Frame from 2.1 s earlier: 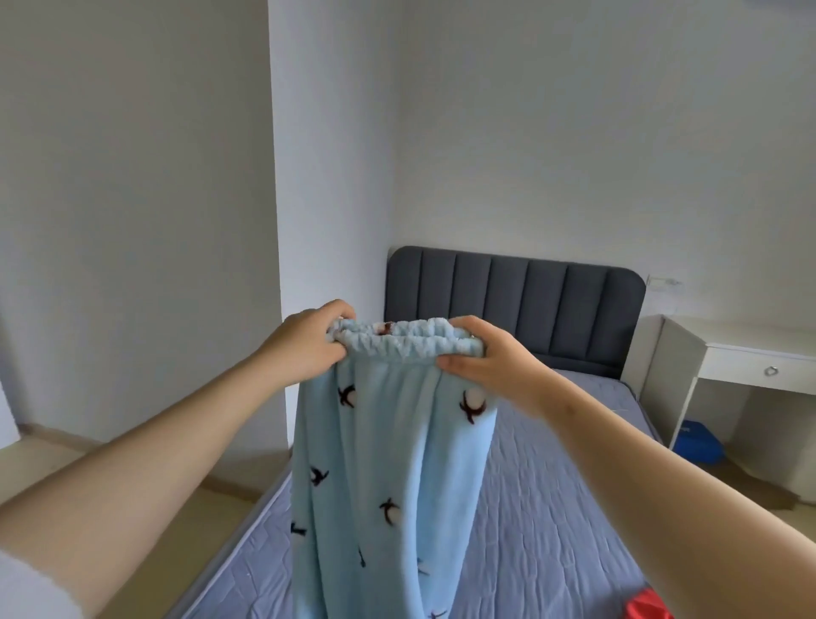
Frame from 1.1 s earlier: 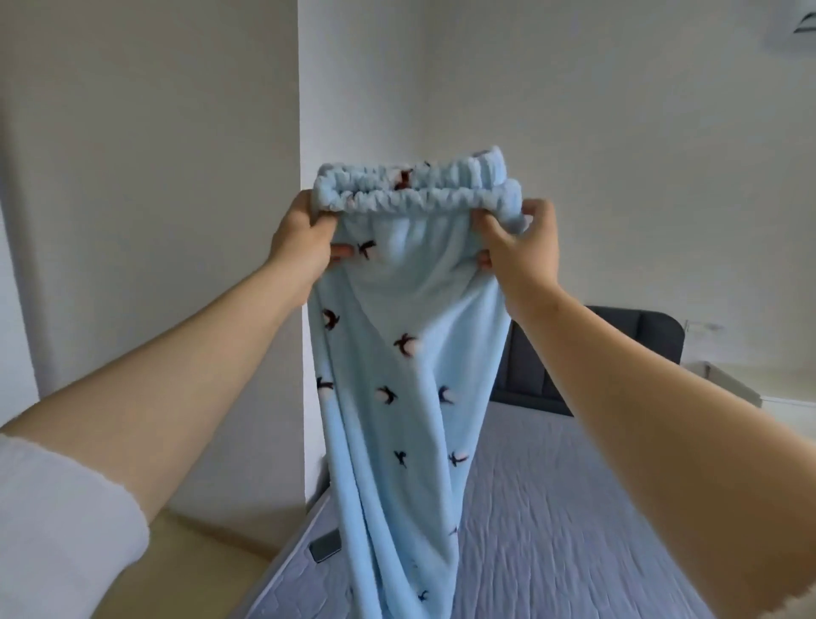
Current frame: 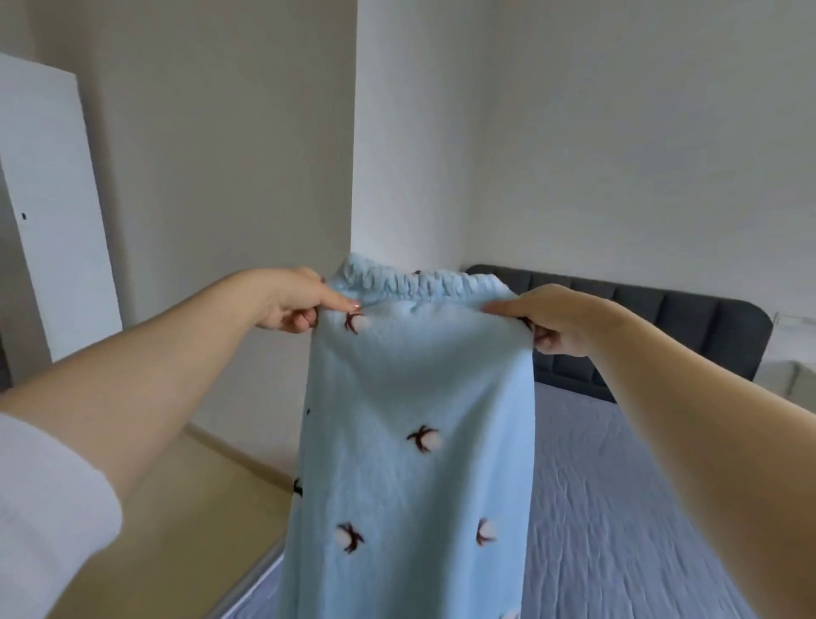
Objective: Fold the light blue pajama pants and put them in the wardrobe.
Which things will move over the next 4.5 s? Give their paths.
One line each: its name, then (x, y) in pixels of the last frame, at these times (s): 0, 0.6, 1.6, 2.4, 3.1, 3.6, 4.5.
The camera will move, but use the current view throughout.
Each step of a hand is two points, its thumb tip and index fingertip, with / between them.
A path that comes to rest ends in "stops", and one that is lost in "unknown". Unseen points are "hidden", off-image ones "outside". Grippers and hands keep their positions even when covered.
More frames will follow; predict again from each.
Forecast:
light blue pajama pants: (414, 466) (359, 338) outside outside outside outside outside
left hand: (356, 312)/(338, 309) (350, 209)/(364, 203) (316, 535)/(317, 545) (368, 582)/(366, 552) outside outside outside
right hand: (477, 312)/(502, 322) (485, 236)/(494, 239) (447, 588)/(466, 610) (420, 609)/(448, 591) outside outside outside

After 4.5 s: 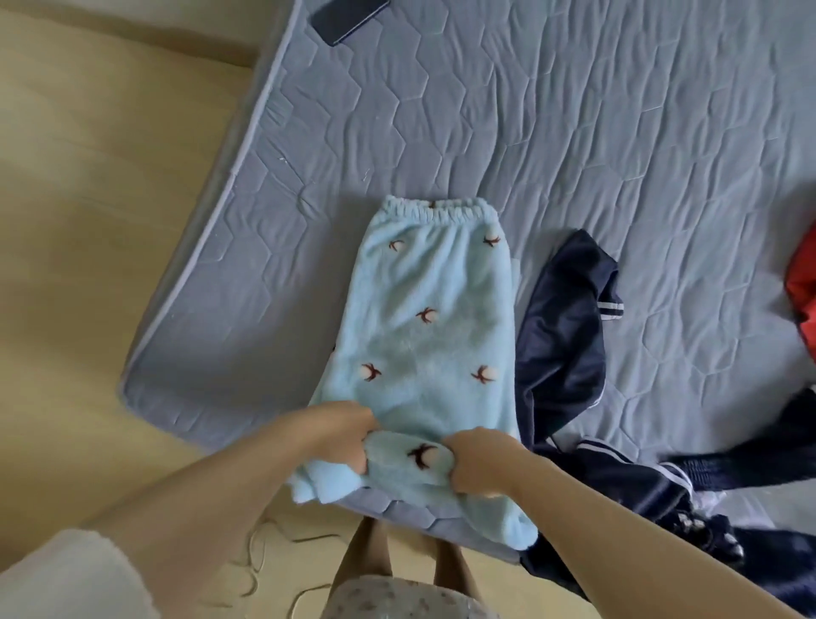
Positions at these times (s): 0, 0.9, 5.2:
light blue pajama pants: (427, 364) (437, 315) hidden
left hand: (366, 464)/(367, 458) (412, 301)/(401, 248) unknown
right hand: (453, 474)/(444, 467) (477, 310)/(503, 275) unknown

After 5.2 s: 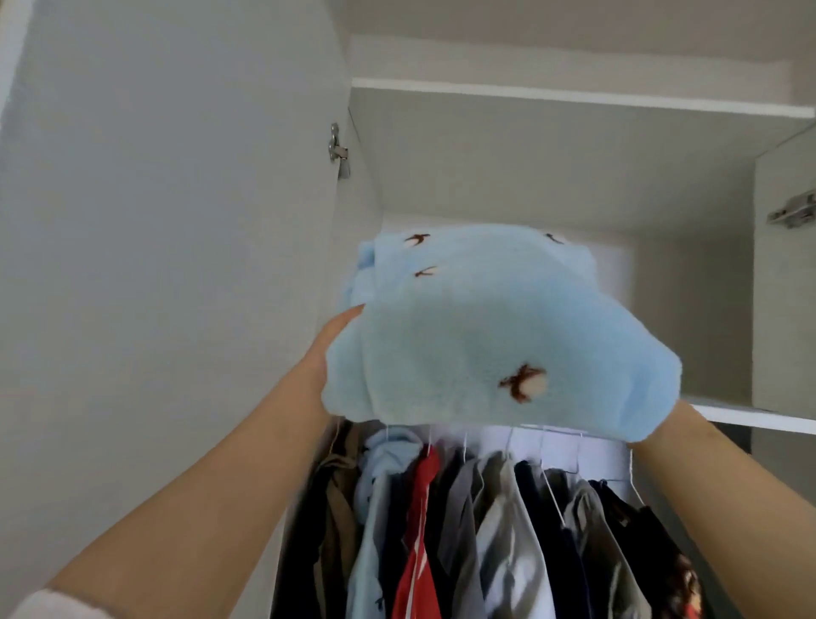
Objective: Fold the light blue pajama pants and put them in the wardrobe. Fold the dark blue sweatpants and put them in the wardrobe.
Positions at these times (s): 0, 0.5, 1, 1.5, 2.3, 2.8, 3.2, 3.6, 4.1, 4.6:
light blue pajama pants: hidden hidden (427, 329) (406, 335) (408, 335) (435, 353) (435, 353) hidden hidden hidden

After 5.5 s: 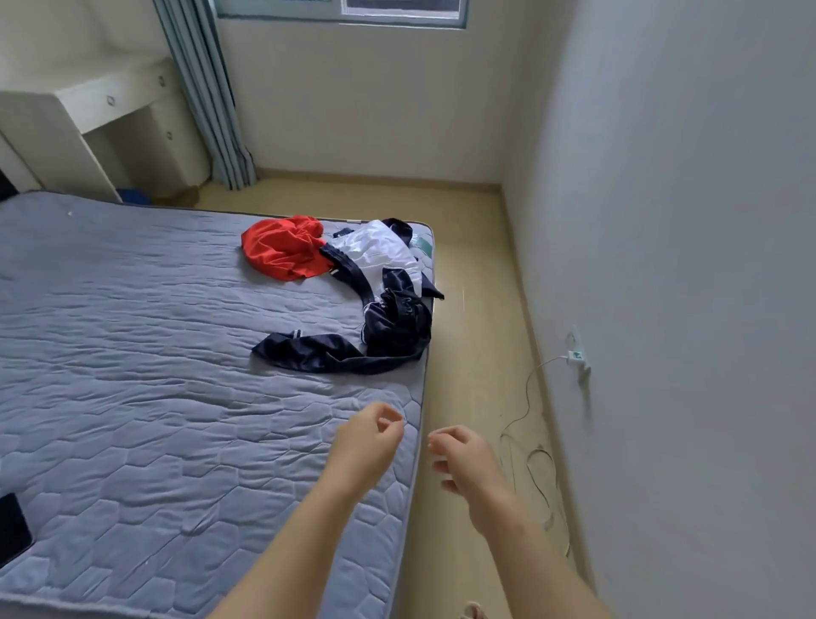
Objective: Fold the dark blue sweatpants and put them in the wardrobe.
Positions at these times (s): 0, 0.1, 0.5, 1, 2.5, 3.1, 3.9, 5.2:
dark blue striped sweatpants: (376, 342) (376, 342) (376, 342) (376, 342) (389, 323) (376, 296) (363, 195) (351, 183)
left hand: (399, 419)/(404, 419) (440, 387)/(446, 388) (456, 312)/(462, 312) (412, 237)/(417, 236) (396, 300)/(396, 298) (405, 273)/(396, 284) (304, 125)/(308, 138) (316, 164)/(314, 173)
right hand: (431, 438)/(424, 441) (472, 400)/(465, 401) (489, 320)/(486, 323) (443, 237)/(442, 237) (407, 290)/(404, 284) (390, 254)/(390, 252) (327, 133)/(329, 132) (323, 115)/(329, 114)

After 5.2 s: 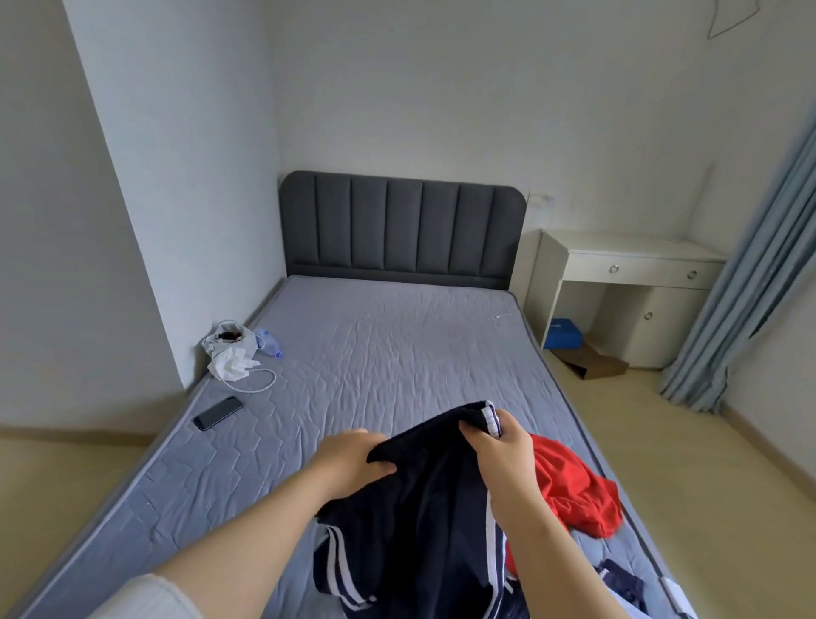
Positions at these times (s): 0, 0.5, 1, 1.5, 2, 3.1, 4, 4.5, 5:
dark blue striped sweatpants: (421, 536) (433, 504) (423, 400) (420, 466) (405, 545) (400, 569) (385, 541) (377, 391) (392, 290)
left hand: (394, 459)/(380, 463) (368, 407)/(372, 414) (353, 192)/(367, 197) (283, 266)/(316, 266) (316, 407)/(326, 368) (397, 447)/(392, 421) (372, 457)/(357, 397) (333, 226)/(316, 220) (282, 2)/(293, 3)
right hand: (461, 423)/(467, 431) (491, 386)/(492, 398) (536, 227)/(525, 233) (552, 289)/(500, 304) (493, 407)/(484, 408) (429, 478)/(392, 444) (400, 434)/(397, 420) (422, 232)/(427, 235) (432, 10)/(441, 33)

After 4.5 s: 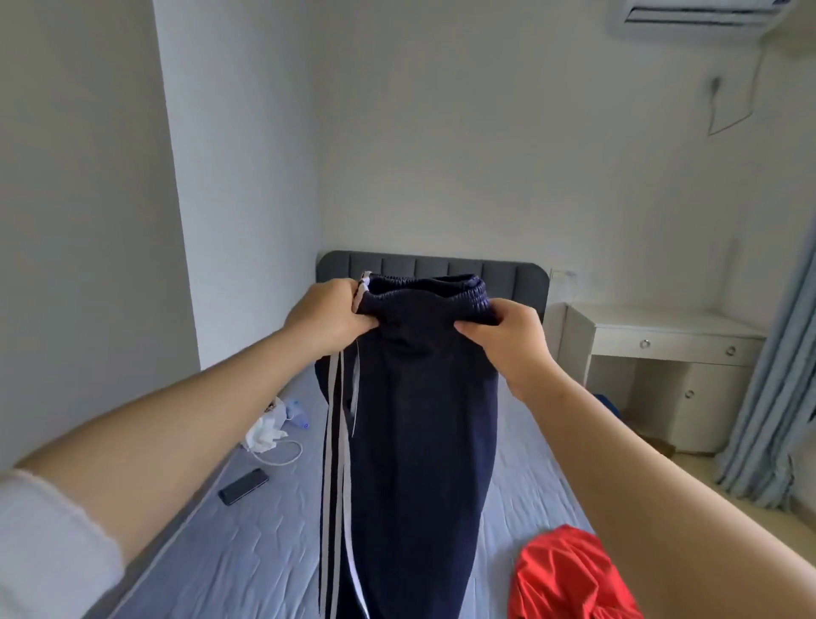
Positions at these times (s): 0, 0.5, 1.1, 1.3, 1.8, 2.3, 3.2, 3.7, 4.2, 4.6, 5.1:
dark blue striped sweatpants: (411, 466) (428, 370) (404, 432) (394, 459) (400, 334) (404, 474) outside outside outside outside outside
left hand: (380, 316)/(366, 311) (357, 163)/(365, 165) (338, 281)/(338, 284) (343, 322)/(340, 321) (346, 170)/(351, 161) (345, 409)/(351, 391) (367, 549)/(365, 536) outside outside outside outside
right hand: (456, 321)/(460, 324) (466, 166)/(473, 179) (434, 286)/(431, 296) (435, 325)/(434, 330) (465, 182)/(456, 190) (449, 412)/(455, 429) (433, 556)/(431, 553) outside outside outside outside

